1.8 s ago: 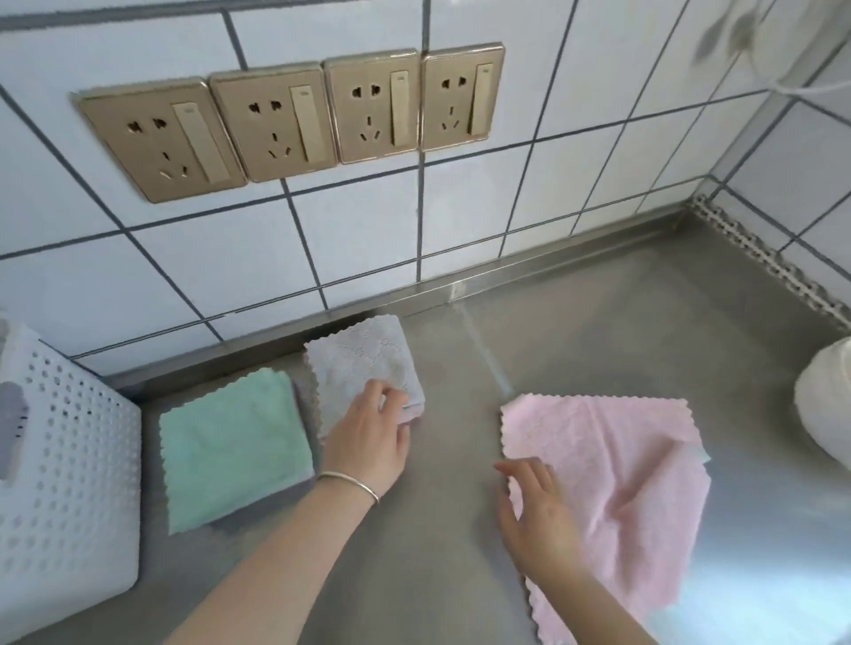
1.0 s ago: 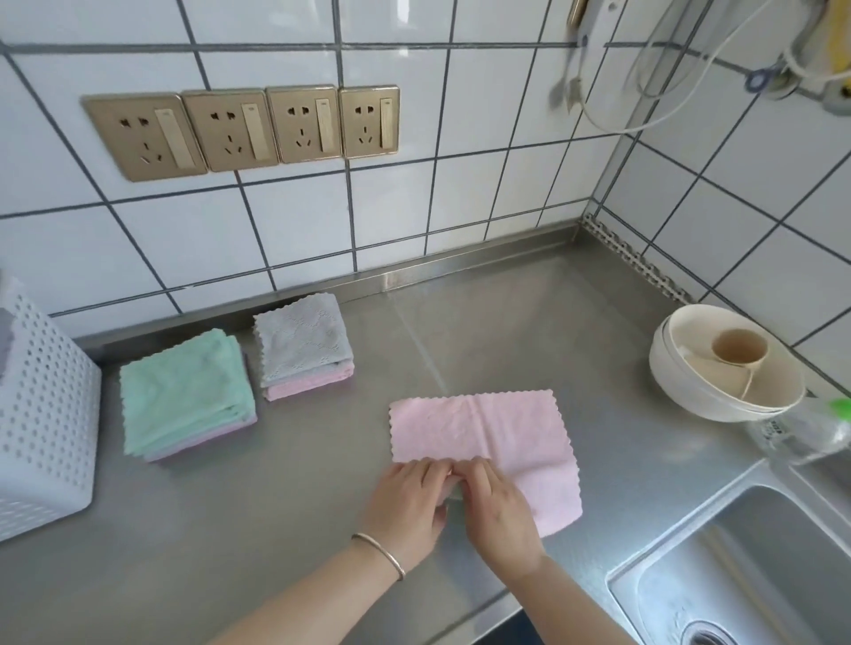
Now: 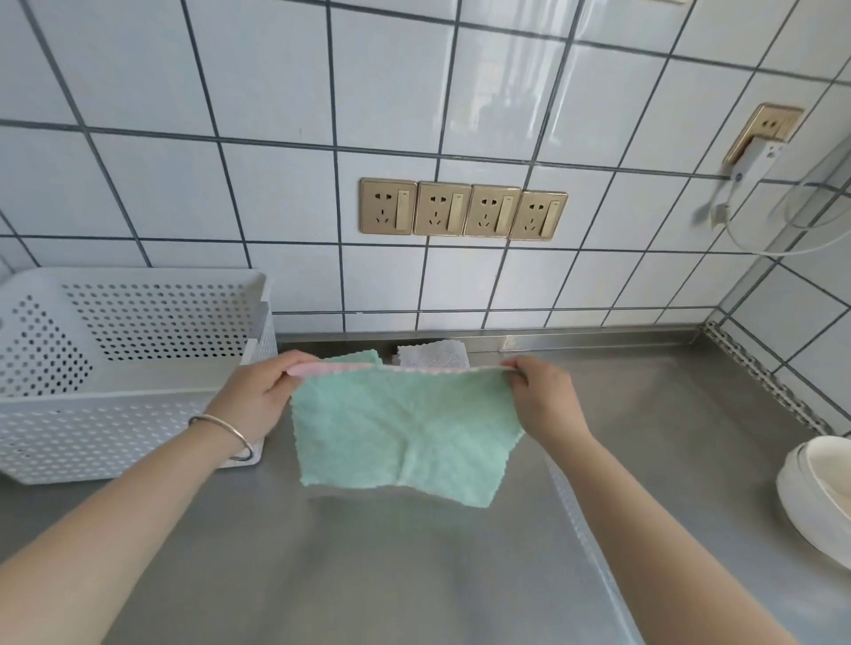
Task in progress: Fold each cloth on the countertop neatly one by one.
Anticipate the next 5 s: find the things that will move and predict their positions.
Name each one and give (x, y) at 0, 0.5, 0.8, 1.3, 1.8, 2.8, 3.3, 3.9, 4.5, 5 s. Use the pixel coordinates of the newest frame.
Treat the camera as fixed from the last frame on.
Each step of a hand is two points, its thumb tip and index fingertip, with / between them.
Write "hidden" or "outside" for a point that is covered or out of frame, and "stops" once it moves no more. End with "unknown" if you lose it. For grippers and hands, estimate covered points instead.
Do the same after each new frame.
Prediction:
pink and green two-sided cloth: (404, 430) (387, 485) (394, 562) (393, 550) (393, 545) (391, 539) (356, 505) (336, 540) (342, 550) (407, 389)
left hand: (302, 369)/(333, 370) (279, 537)/(307, 529) (306, 617)/(315, 626) (294, 536)/(309, 542) (297, 511)/(292, 530) (419, 573)/(414, 507) (363, 503)/(365, 519) (308, 533)/(287, 512) (315, 547)/(291, 552) (377, 380)/(356, 367)
right hand: (518, 370)/(498, 365) (493, 504)/(492, 509) (499, 610)/(516, 612) (472, 509)/(470, 515) (466, 491)/(469, 493) (478, 566)/(482, 575) (349, 577)/(348, 546) outside/(348, 572) (376, 530)/(399, 528) (434, 380)/(447, 381)

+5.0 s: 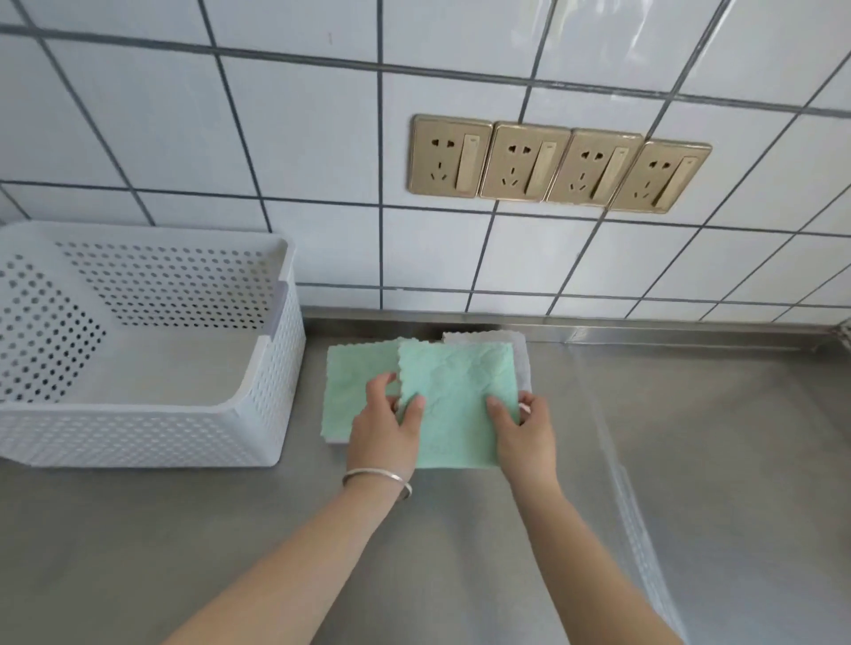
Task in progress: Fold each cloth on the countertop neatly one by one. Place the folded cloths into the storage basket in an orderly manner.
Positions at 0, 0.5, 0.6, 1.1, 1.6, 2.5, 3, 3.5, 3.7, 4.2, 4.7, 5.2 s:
pink and green two-sided cloth: (456, 403) (489, 363) (488, 366) (479, 364) (490, 377) (217, 252) (117, 317) (133, 344) (140, 344) (128, 337) (142, 351) (120, 342)
stack of grey and pink folded cloths: (505, 343) (505, 343) (505, 343) (505, 343) (499, 421) (218, 354) (94, 371) (120, 390) (129, 392) (125, 390) hidden hidden
left hand: (420, 392)/(395, 369) (462, 368)/(456, 341) (460, 372)/(452, 345) (487, 375)/(460, 347) (475, 368)/(431, 375) (113, 207)/(130, 228) (57, 313)/(72, 319) (102, 353)/(111, 342) (100, 332)/(103, 327) (91, 363)/(117, 312) (110, 394)/(132, 331) (137, 355)/(125, 321)
right hand: (492, 394)/(507, 394) (515, 362)/(534, 357) (511, 371)/(531, 347) (485, 364)/(486, 333) (511, 359)/(518, 379) (286, 232)/(249, 250) (154, 311)/(160, 323) (171, 346)/(146, 346) (167, 338)/(168, 351) (135, 336)/(146, 341) (152, 350)/(189, 370) (127, 331)/(153, 306)

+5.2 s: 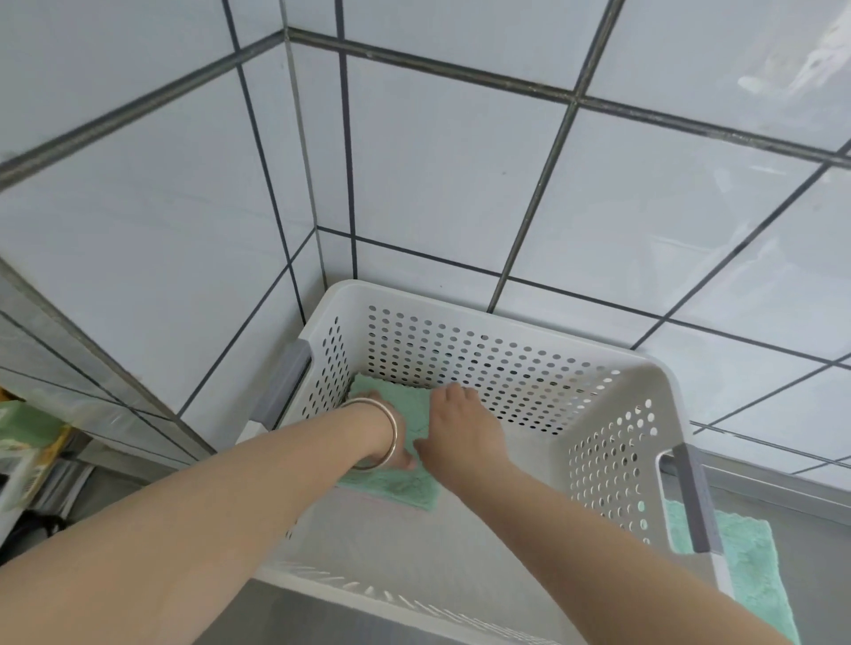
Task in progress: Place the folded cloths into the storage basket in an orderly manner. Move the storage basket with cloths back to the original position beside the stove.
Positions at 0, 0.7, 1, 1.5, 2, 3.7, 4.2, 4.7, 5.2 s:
stack of green and purple folded cloths: (745, 569) (745, 569) (745, 569) (672, 566) (786, 571) (492, 464) (481, 471) (499, 463) (499, 463)
white perforated storage basket: (479, 472) (479, 472) (479, 472) (479, 472) (479, 472) (479, 472) (479, 472) (471, 497) (506, 567)
left hand: (414, 458)/(387, 398) (712, 375)/(709, 336) outside (661, 561)/(587, 535) (795, 556)/(759, 575) (455, 430)/(454, 391) (465, 499)/(467, 420) (358, 371)/(331, 315) (347, 408)/(329, 404)
right hand: (415, 430)/(437, 398) (746, 379)/(702, 341) (840, 550)/(838, 522) (735, 562)/(728, 569) outside (548, 466)/(546, 465) (499, 511)/(510, 435) (685, 459)/(714, 427) (741, 549)/(707, 527)

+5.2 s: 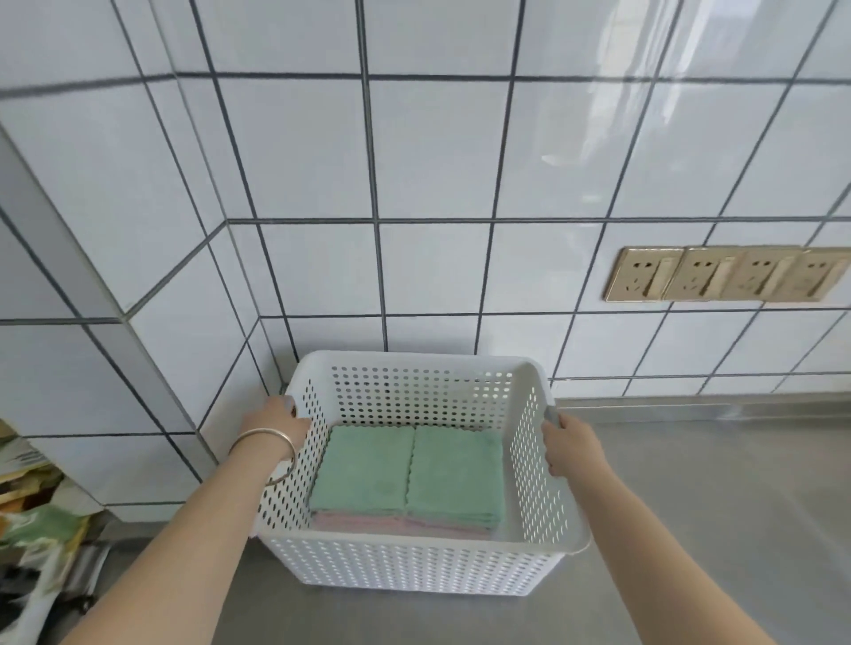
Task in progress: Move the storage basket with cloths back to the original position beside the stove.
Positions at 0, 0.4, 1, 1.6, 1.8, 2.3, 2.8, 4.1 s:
white perforated storage basket: (419, 472) (542, 545) outside hidden hidden hidden hidden hidden
left hand: (304, 415)/(292, 418) (383, 437)/(397, 431) outside unknown
right hand: (548, 422)/(534, 420) (741, 503)/(723, 486) unknown

